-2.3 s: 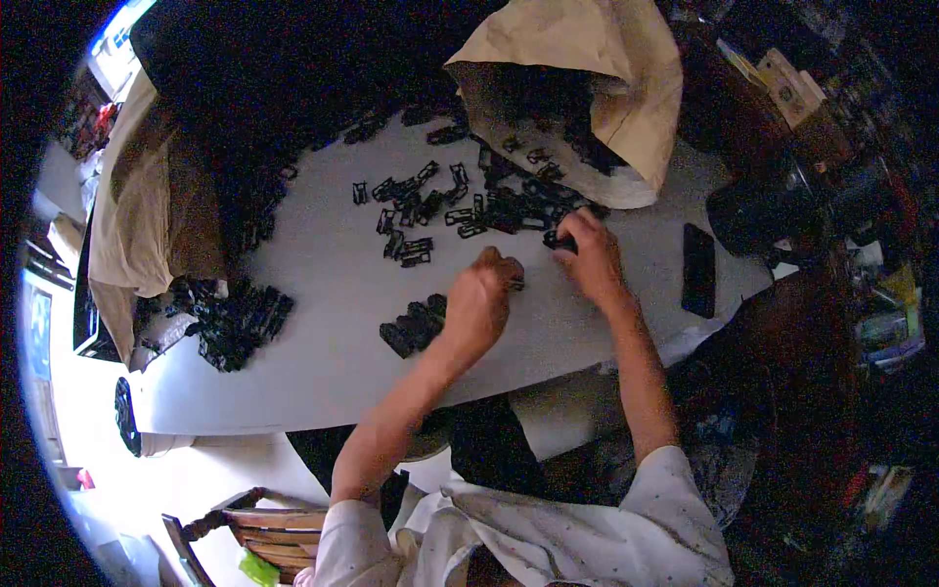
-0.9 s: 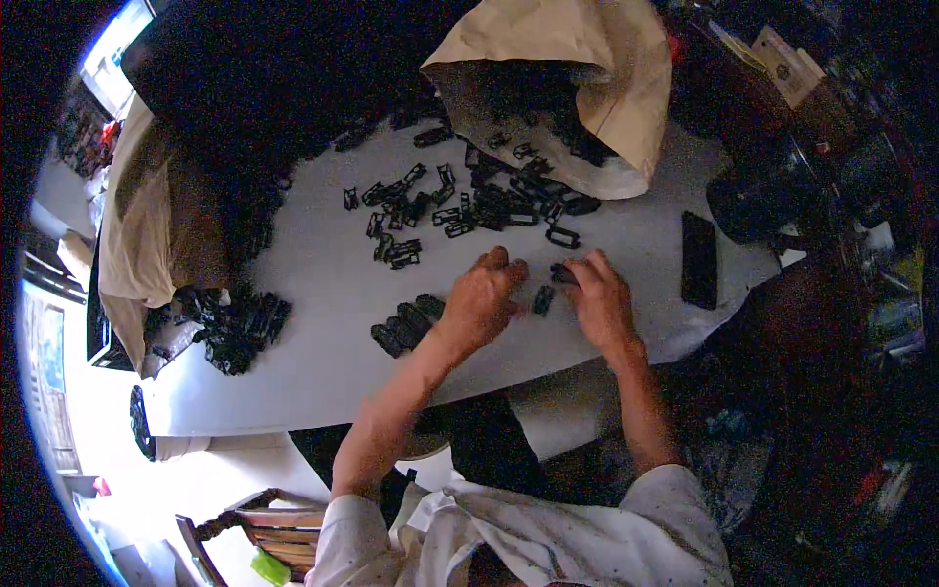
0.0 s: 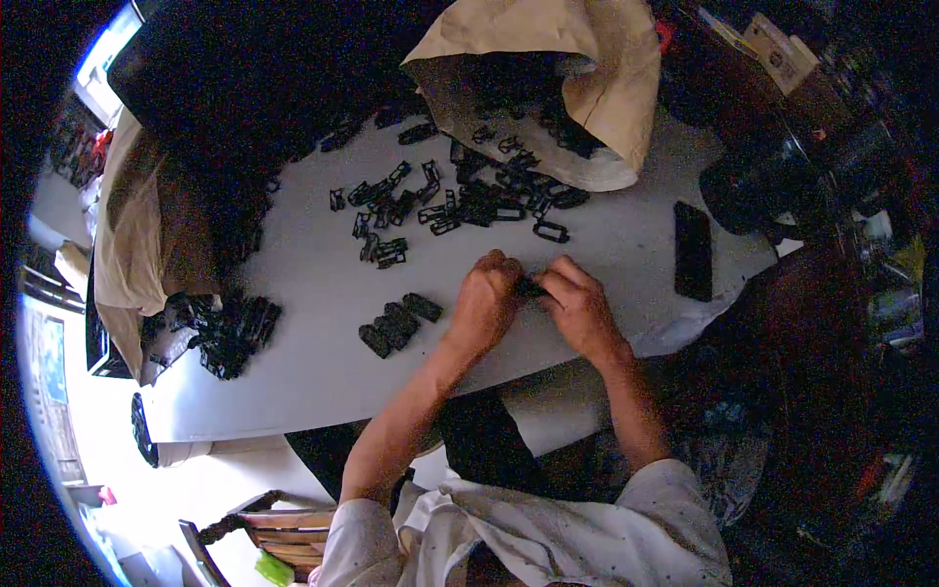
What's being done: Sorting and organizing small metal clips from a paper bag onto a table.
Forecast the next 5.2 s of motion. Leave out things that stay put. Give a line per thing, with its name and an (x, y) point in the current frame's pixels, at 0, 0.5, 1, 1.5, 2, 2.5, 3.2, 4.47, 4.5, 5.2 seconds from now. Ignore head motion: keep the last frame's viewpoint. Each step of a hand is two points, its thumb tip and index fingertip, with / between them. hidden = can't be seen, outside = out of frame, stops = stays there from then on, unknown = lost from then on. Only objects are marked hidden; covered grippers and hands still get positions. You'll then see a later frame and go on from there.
black oval clip: (374, 342) (374, 342) (374, 342) (374, 342) (374, 342) (374, 342) (367, 333) (292, 322) stops
black oval clip: (389, 332) (389, 332) (389, 332) (389, 332) (389, 332) (389, 332) (382, 329) hidden hidden (314, 325)
black oval clip: (402, 318) (402, 318) (402, 318) (402, 318) (402, 318) (402, 318) (400, 320) hidden hidden (327, 318)
black oval clip: (530, 286) (507, 288) (484, 294) (484, 294) (484, 294) (484, 294) (480, 293) (352, 304) stops
black oval clip: (550, 230) (550, 230) (552, 232) (547, 251) (552, 250) (508, 255) (490, 276) (368, 298) stops
slotted metal clip insert: hidden hidden (453, 218) (484, 234) (507, 263) (501, 254) hidden hidden hidden hidden
left hand: (514, 290)/(514, 282) (473, 268)/(479, 248) (441, 230)/(446, 219) (484, 232)/(488, 216) (493, 267)/(498, 246) (501, 266)/(496, 246) (390, 356)/(387, 313) (334, 328)/(336, 306) (344, 325)/(349, 303) (444, 315)/(439, 295)
right hand: (551, 294)/(541, 280) (517, 300)/(516, 286) (556, 233)/(554, 218) (549, 249)/(547, 226) (561, 263)/(562, 243) (526, 266)/(520, 252) (494, 303)/(503, 266) (437, 243)/(433, 233) (440, 245)/(437, 234) (488, 229)/(486, 213)

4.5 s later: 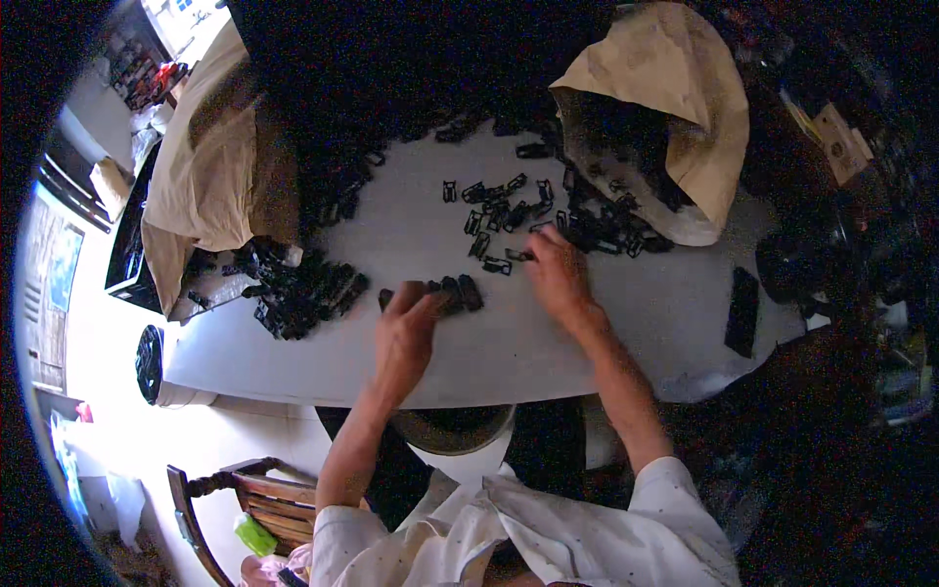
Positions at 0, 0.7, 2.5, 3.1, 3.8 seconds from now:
black oval clip: hidden hidden (626, 315) (534, 334) (534, 334)
slotted metal clip insert: hidden (530, 312) (535, 337) stops
left hand: (426, 314)/(437, 293) (523, 324)/(523, 305) (512, 335)/(532, 321) (517, 338)/(529, 320) (520, 341)/(529, 322)
right hand: (530, 258)/(530, 248) (573, 254)/(575, 239) (621, 317)/(641, 302) (554, 350)/(550, 328) (557, 351)/(553, 333)

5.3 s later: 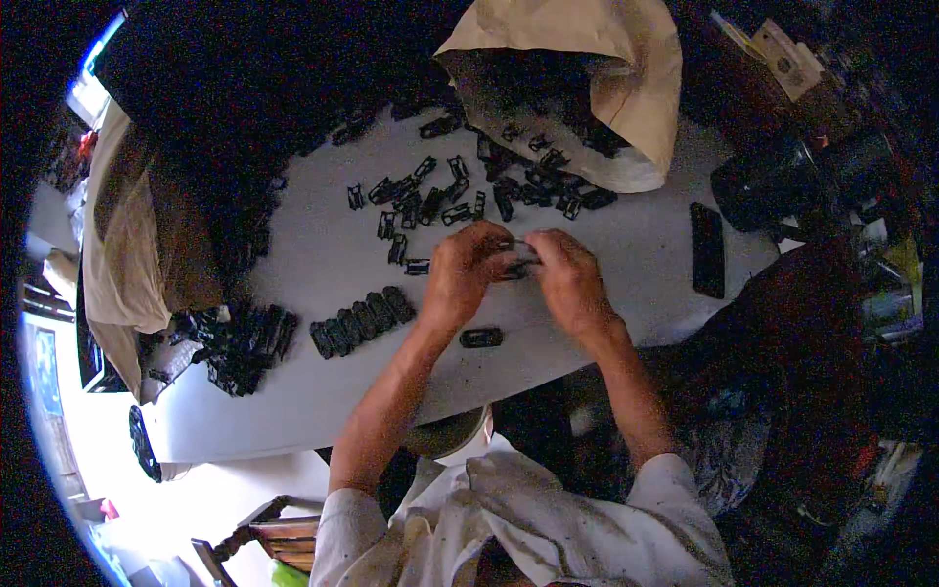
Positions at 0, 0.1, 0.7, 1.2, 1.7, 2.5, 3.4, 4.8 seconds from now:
black oval clip: (521, 251) (531, 251) (505, 272) (500, 300) stops
black oval clip: hidden hidden hidden (507, 196) (543, 237) (533, 236) (499, 260) (522, 276)
slotted metal clip insert: hidden hidden hidden hidden (492, 223) (501, 248) hidden hidden
left hand: (505, 263)/(498, 247) (495, 275)/(492, 254) (489, 285)/(493, 265) (461, 227)/(461, 213) (480, 231)/(484, 216) (478, 248)/(488, 235) (473, 241)/(482, 227) (479, 237)/(485, 231)
right hand: (532, 267)/(532, 237) (536, 268)/(535, 239) (529, 287)/(520, 271) (521, 215)/(520, 197) (555, 235)/(548, 213) (537, 240)/(536, 223) (510, 270)/(511, 257) (605, 256)/(603, 246)

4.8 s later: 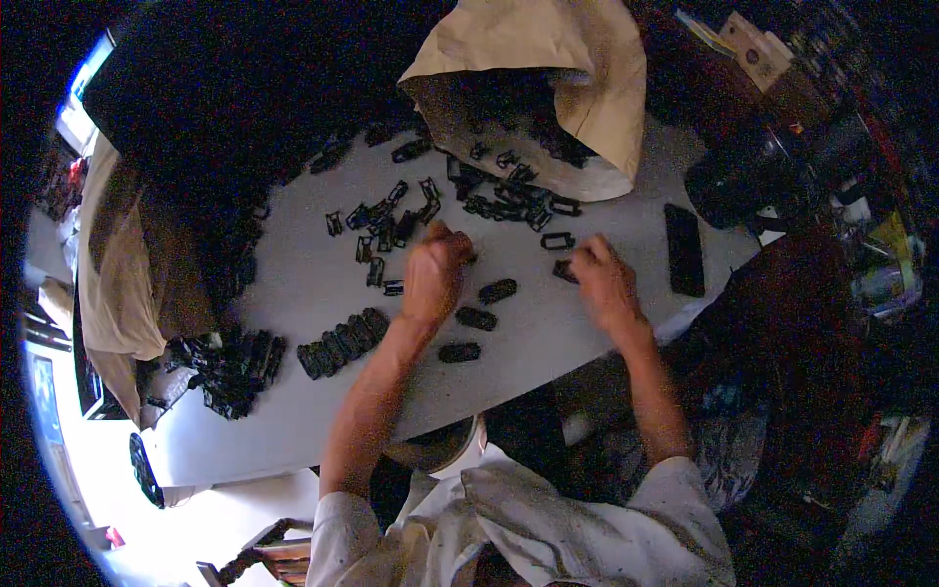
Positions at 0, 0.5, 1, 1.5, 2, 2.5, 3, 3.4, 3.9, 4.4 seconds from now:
black oval clip: (459, 352) (459, 352) (459, 352) (459, 352) (459, 352) (472, 348) (452, 333) (381, 388) (329, 391) (325, 394)
black oval clip: (475, 318) (475, 318) (475, 318) (475, 318) (475, 318) (475, 318) (468, 327) (394, 386) (343, 385) (340, 387)
black oval clip: (497, 291) (497, 291) (497, 291) (497, 291) (497, 291) (501, 286) (482, 312) (410, 375) (358, 374) (354, 379)
black oval clip: (565, 270) (571, 262) (559, 243) (469, 260) (482, 257) (509, 272) (498, 296) (425, 363) (372, 364) (366, 371)
slotted metal clip insert: (393, 288) (393, 288) (393, 288) (393, 288) (393, 288) (393, 288) (393, 288) (393, 288) (393, 288) (448, 296)
left hand: (458, 254)/(464, 249) (463, 266)/(466, 244) (460, 273)/(463, 254) (463, 269)/(458, 249) (438, 267)/(442, 243) (479, 374)/(485, 340) (468, 384)/(474, 345) (403, 430)/(399, 404) (335, 417)/(332, 399) (430, 323)/(436, 305)
right hand: (585, 265)/(581, 255) (578, 274)/(575, 251) (564, 268)/(560, 245) (487, 261)/(491, 255) (494, 262)/(490, 250) (515, 296)/(509, 260) (501, 314)/(502, 285) (431, 377)/(433, 345) (393, 363)/(385, 334) (460, 302)/(458, 291)

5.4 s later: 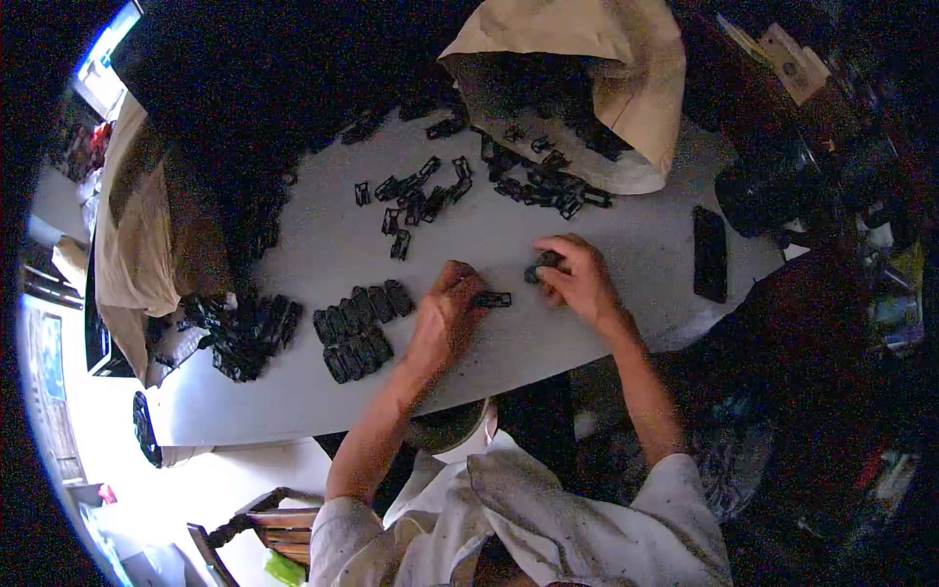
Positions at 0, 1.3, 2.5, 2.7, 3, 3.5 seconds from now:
black oval clip: (541, 267) (478, 318) stops
black oval clip: hidden hidden (506, 227) (521, 246) (513, 254) (481, 270)
left hand: (477, 311)/(483, 290) (457, 232)/(458, 212) (475, 277)/(476, 262) stops
right hand: (543, 274)/(536, 248) (509, 252)/(510, 253) (513, 236)/(506, 213) (534, 251)/(521, 223) (529, 268)/(523, 242) (507, 276)/(503, 263)

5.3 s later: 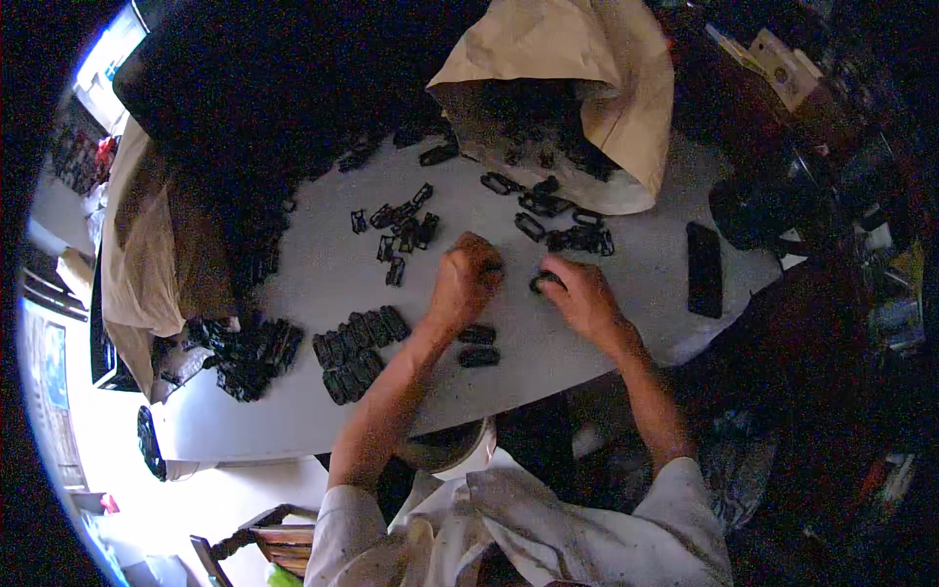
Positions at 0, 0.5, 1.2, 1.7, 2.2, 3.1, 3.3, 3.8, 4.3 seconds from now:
black oval clip: (544, 282) (539, 280) (475, 280) (474, 306) (474, 322) stops
black oval clip: (530, 226) (530, 226) (530, 226) (530, 226) (524, 224) (536, 254) (528, 257) (513, 248) (518, 262)
slotted metal clip insert: (491, 267) (483, 281) (475, 281) hidden hidden hidden hidden hidden hidden
slotted metal clip insert: hidden hidden hidden hidden (450, 229) (489, 264) (486, 273) (482, 267) (497, 272)
left hand: (485, 269)/(490, 262) (469, 292)/(471, 268) (477, 290)/(475, 271) (454, 282)/(460, 256) (439, 230)/(438, 222) (471, 255)/(474, 241) (474, 275)/(481, 257) (480, 282)/(477, 265) (485, 286)/(487, 262)
right hand: (545, 286)/(545, 270) (543, 292)/(540, 268) (505, 285)/(497, 278) (500, 307)/(497, 302) (540, 232)/(539, 222) (538, 267)/(535, 241) (533, 271)/(526, 245) (521, 264)/(512, 240) (528, 275)/(517, 248)

